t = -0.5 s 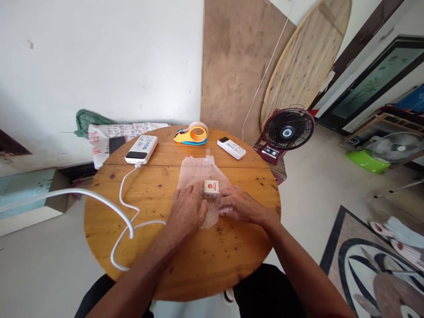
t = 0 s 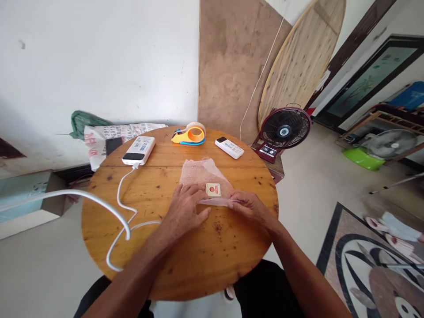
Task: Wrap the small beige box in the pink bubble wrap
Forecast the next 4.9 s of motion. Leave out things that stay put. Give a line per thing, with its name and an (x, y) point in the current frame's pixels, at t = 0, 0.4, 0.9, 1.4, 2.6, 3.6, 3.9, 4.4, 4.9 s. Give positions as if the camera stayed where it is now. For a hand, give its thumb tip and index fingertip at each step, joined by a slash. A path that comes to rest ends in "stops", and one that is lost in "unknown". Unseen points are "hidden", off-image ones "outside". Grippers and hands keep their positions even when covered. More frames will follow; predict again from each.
small beige box with red logo: (213, 190) (219, 200) (219, 198) (219, 209) (217, 211) (217, 214) (216, 212) (214, 212) (213, 211)
pink bubble wrap sheet: (205, 183) (213, 190) (213, 190) (212, 195) (210, 196) (211, 199) (209, 198) stops
left hand: (207, 208)/(209, 199) (210, 211)/(210, 214) (210, 204)/(213, 201) (211, 208)/(212, 208) (209, 205)/(211, 207) (208, 207)/(213, 204) (208, 207)/(213, 204) (198, 197)/(198, 193) (190, 202)/(182, 211)
right hand: (229, 204)/(230, 209) (234, 211)/(230, 213) (229, 207)/(231, 211) (229, 214)/(229, 217) (227, 212)/(224, 206) (232, 214)/(226, 208) (229, 219)/(218, 205) (220, 222)/(212, 216) (215, 224)/(211, 215)

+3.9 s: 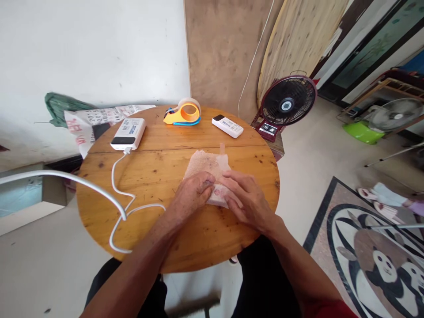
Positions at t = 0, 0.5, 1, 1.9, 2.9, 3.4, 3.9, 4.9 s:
pink bubble wrap sheet: (209, 178) (210, 177) (207, 176) (214, 190) (213, 192) (215, 180) (216, 181) (215, 184)
left hand: (209, 187)/(214, 185) (198, 178)/(198, 175) (190, 184)/(183, 193) (184, 215)/(193, 222) (193, 214)/(195, 218) (200, 195)/(195, 198) (202, 205)/(205, 192) (208, 206)/(210, 209)
right hand: (232, 198)/(219, 185) (222, 201)/(214, 196) (217, 204)/(213, 196) (233, 200)/(225, 185) (221, 206)/(216, 185) (236, 208)/(233, 203) (234, 204)/(232, 201) (225, 205)/(217, 183)

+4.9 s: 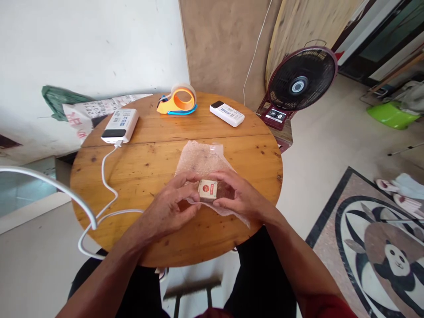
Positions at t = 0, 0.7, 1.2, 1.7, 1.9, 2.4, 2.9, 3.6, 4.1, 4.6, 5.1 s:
pink bubble wrap sheet: (206, 179) (203, 178) (205, 172) (205, 174) (204, 176) (203, 177) (204, 177) (200, 176) (198, 177) stops
left hand: (197, 203)/(199, 206) (195, 203)/(197, 206) (200, 191)/(198, 194) (199, 191)/(199, 191) (200, 192)/(199, 193) (197, 188)/(200, 186) (198, 188)/(205, 190) (199, 188)/(204, 185) (179, 190)/(181, 180) (181, 192)/(179, 181) (182, 193)/(182, 179)
right hand: (217, 201)/(207, 178) (213, 196)/(206, 175) (222, 198)/(218, 181) (218, 189)/(219, 190) (218, 193)/(221, 194) (215, 190)/(220, 190) (222, 188)/(224, 189) (210, 204)/(204, 199) (210, 202)/(200, 196) stops

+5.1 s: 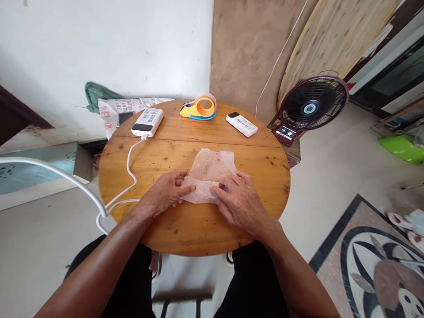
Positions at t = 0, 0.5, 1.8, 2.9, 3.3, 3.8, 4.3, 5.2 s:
small beige box with red logo: (215, 190) (215, 190) (216, 189) (226, 195) (226, 194) (231, 197) stops
pink bubble wrap sheet: (211, 177) (212, 176) (217, 176) (228, 177) (231, 182) stops
left hand: (197, 187)/(197, 176) (197, 185)/(193, 187) (207, 187)/(201, 190) unknown
right hand: (221, 200)/(213, 193) (222, 199)/(214, 195) (220, 201)/(214, 195) (237, 200)/(229, 201) (244, 192)/(238, 186) (245, 186)/(240, 183) (245, 188)/(247, 194) (241, 189)/(243, 185)

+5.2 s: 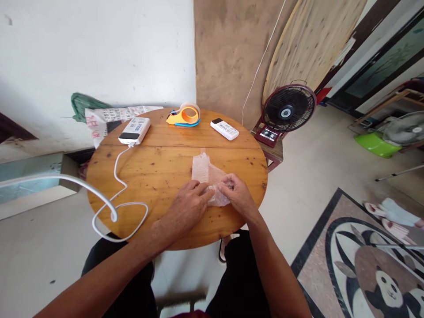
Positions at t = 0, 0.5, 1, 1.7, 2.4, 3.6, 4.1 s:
pink bubble wrap sheet: (209, 181) (206, 178) (200, 176) (200, 175) (200, 179) stops
left hand: (206, 199)/(214, 196) (204, 195)/(211, 189) (202, 195)/(208, 177) (202, 193)/(201, 193) (200, 194)/(201, 196) (201, 194)/(207, 189) (201, 193)/(207, 189)
right hand: (220, 187)/(222, 183) (212, 183)/(217, 166) (209, 199)/(204, 168) (208, 199)/(201, 169) (218, 178)/(215, 175) (210, 166)/(212, 161) (199, 163)/(202, 165)

